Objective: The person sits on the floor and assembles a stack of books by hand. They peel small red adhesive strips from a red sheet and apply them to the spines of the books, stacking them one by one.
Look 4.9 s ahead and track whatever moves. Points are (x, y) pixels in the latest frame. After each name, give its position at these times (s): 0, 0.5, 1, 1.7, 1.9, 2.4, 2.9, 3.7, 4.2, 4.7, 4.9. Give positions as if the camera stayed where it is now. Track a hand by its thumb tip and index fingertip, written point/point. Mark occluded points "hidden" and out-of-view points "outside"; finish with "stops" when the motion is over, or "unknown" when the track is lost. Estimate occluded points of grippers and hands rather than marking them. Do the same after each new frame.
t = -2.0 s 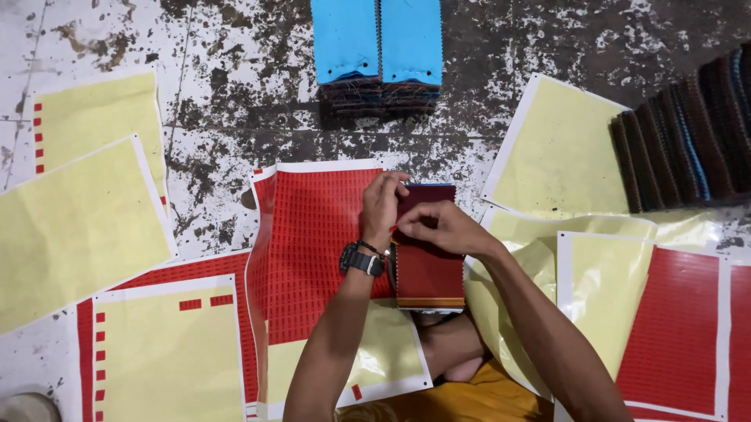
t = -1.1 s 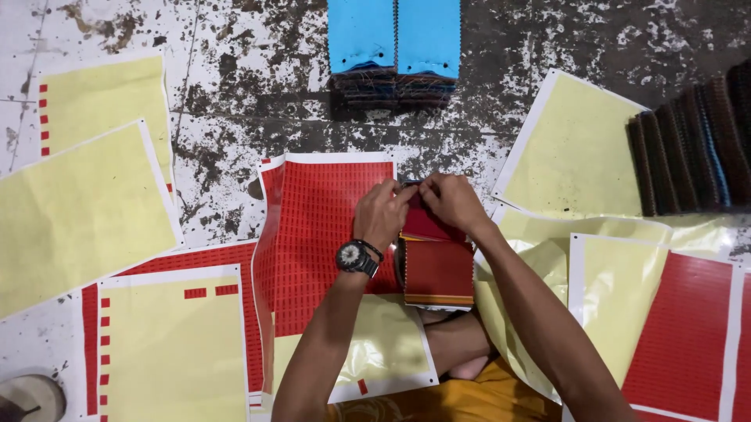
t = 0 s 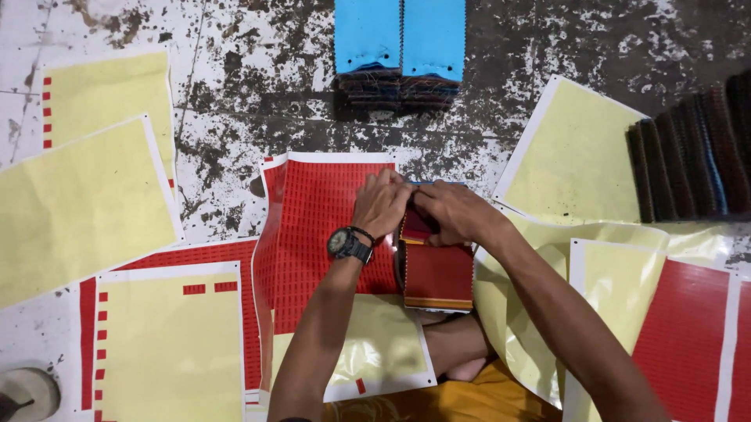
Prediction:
red sticker sheet, half peeled: (655, 333) (655, 333) (655, 333) (655, 333) (649, 351) (615, 343) (615, 354) (639, 356) stops
small red sticker: hidden hidden hidden hidden hidden hidden hidden (625, 279) (611, 264) (628, 264) (618, 262)
left hand: (410, 187)/(406, 203) (409, 180)/(410, 200) (414, 193)/(413, 195) (417, 200)/(420, 183) (466, 217)/(476, 202) (643, 346)/(648, 300) (603, 317)/(619, 296) (624, 301)/(622, 279) (608, 289)/(604, 267) (630, 302)/(621, 266) (625, 295)/(612, 262)
right hand: (435, 244)/(421, 207) (437, 216)/(431, 198) (446, 284)/(438, 279) (434, 323)/(441, 277) (574, 312)/(603, 285) (636, 356)/(639, 343) (612, 301)/(627, 301) (608, 296)/(624, 292) (631, 317)/(645, 296) (629, 298)/(628, 294) (644, 291)/(652, 291)

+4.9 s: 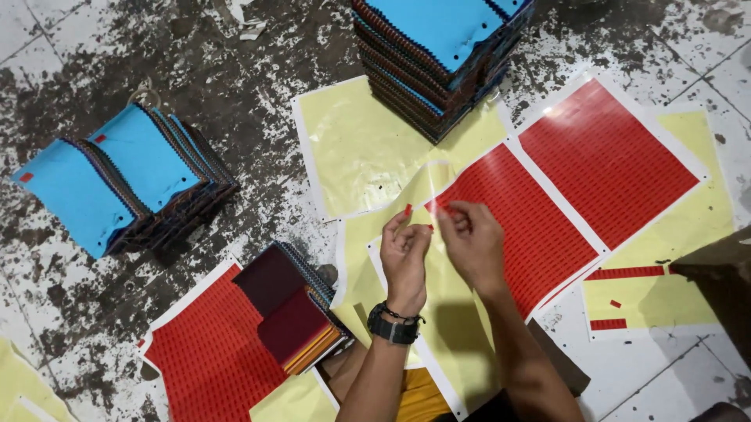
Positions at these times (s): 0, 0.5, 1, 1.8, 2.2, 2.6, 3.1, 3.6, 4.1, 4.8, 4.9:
fabric swatch book: (289, 308) (289, 308) (289, 308) (289, 308) (289, 308) (289, 308) (289, 308) (289, 308) (289, 308) (301, 299) (304, 298)
small red sticker: (408, 210) (400, 203) (393, 205) (380, 205) (310, 237) (262, 319) (244, 313) (230, 308) (251, 279) (263, 270) (265, 269)
left hand: (429, 230)/(408, 212) (431, 236)/(400, 206) (424, 240)/(393, 208) (404, 227)/(377, 206) (302, 263)/(318, 252) (234, 323)/(262, 319) (217, 325)/(240, 313) (216, 323)/(228, 309) (240, 308)/(230, 293) (251, 292)/(251, 280) (253, 295)/(247, 275)
right hand: (439, 216)/(449, 209) (439, 245)/(433, 232) (431, 214)/(435, 211) (431, 207)/(435, 208) (351, 281)/(356, 254) (273, 317)/(267, 316) (263, 311)/(261, 306) (235, 304)/(234, 300) (255, 278)/(259, 276) (275, 267)/(255, 255) (272, 265)/(262, 259)

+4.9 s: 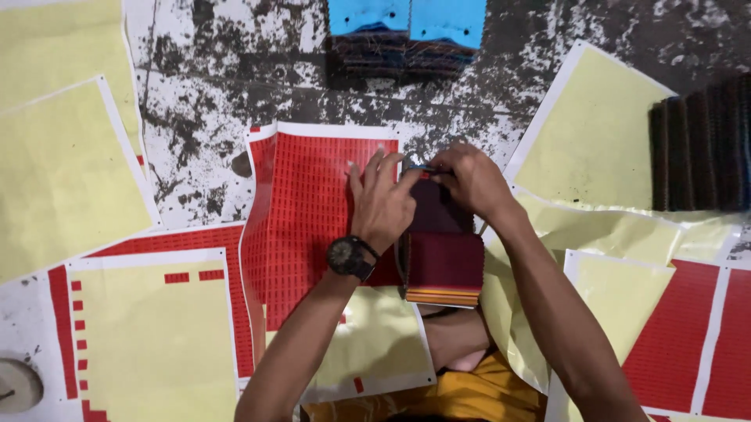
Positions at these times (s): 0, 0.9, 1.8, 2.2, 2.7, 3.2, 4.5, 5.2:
left hand: (407, 193)/(418, 171) (406, 197)/(421, 167) (406, 185)/(418, 174) (385, 182)/(394, 156) (401, 188)/(414, 163) (400, 187)/(417, 176) (403, 188)/(409, 164) (404, 186)/(416, 178)
right hand: (435, 179)/(431, 165) (434, 186)/(432, 182) (437, 179)/(432, 160) (443, 190)/(445, 188) (434, 191)/(430, 188) (426, 180)/(425, 181) (435, 200)/(428, 192) (427, 177)/(427, 177)

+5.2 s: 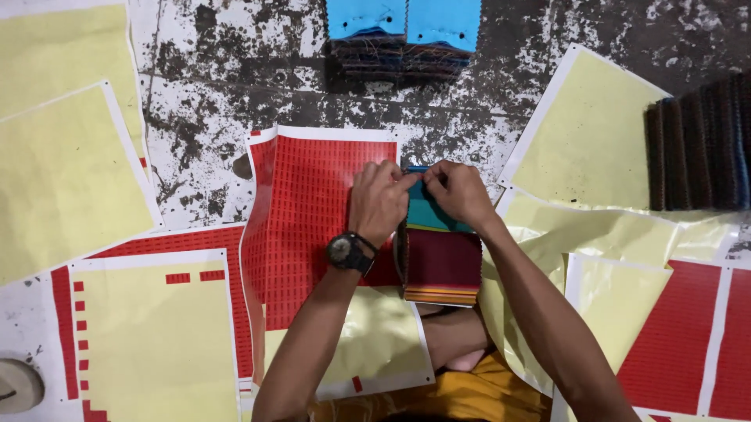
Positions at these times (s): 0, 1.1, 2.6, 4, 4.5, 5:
left hand: (403, 188)/(415, 180) (421, 169)/(428, 159) (406, 187)/(414, 183) (417, 190)/(430, 182) (418, 212)/(432, 183) (367, 259)/(371, 239)
right hand: (426, 180)/(426, 179) (420, 215)/(415, 206) (424, 180)/(425, 180) (438, 221)/(440, 217) (442, 228)/(437, 223) (402, 387)/(385, 352)

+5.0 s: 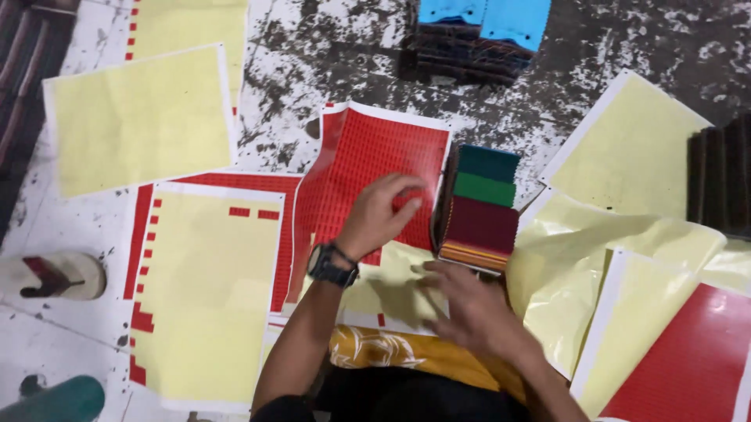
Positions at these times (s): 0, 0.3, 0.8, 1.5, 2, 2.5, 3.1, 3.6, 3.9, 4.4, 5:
red sticker sheet, mostly full: (371, 220) (367, 221) (351, 256) (346, 253) (362, 252) (368, 232) (369, 221) (359, 222) (357, 224) (356, 222) (351, 226)
left hand: (419, 199)/(424, 185) (374, 253)/(382, 241) (357, 284)/(369, 273) (384, 330)/(395, 272) (336, 323)/(305, 267) (354, 281)/(320, 239) (358, 261)/(325, 222) (354, 290)/(353, 286) (352, 278)/(351, 274) (363, 275)/(355, 266) (356, 284)/(350, 277)
right hand: (427, 321)/(419, 286) (424, 340)/(408, 320) (391, 406)/(380, 391) (403, 334)/(414, 292) (415, 316)/(419, 269) (364, 316)/(374, 238) (372, 273)/(383, 244) (369, 271)/(378, 253) (367, 271)/(377, 248) (365, 266)/(375, 248) (360, 269)/(363, 266)

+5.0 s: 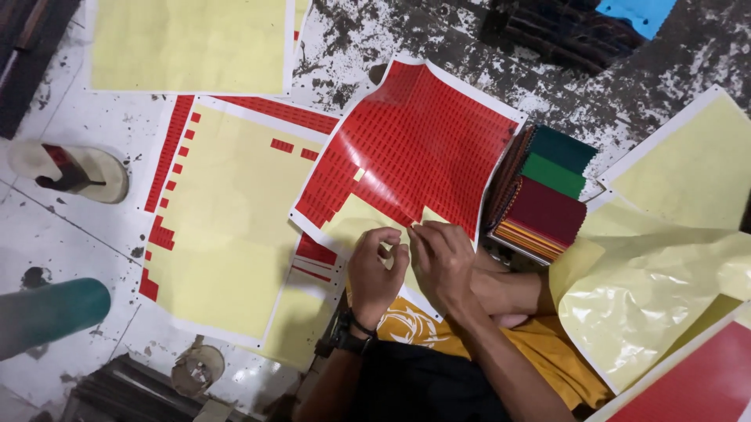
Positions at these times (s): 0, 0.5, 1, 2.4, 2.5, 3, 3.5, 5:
left hand: (403, 244)/(397, 236) (394, 239)/(394, 233) (394, 245)/(376, 211) (385, 232)/(354, 205) (387, 232)/(354, 204) (392, 233)/(349, 200) (382, 229)/(342, 203) (346, 220)/(341, 189)
right hand: (409, 231)/(414, 228) (401, 229)/(413, 212) (401, 231)/(408, 225) (394, 223)/(409, 207) (394, 221)/(404, 219) (407, 243)/(404, 216) (393, 219)/(398, 220) (380, 279)/(399, 240)

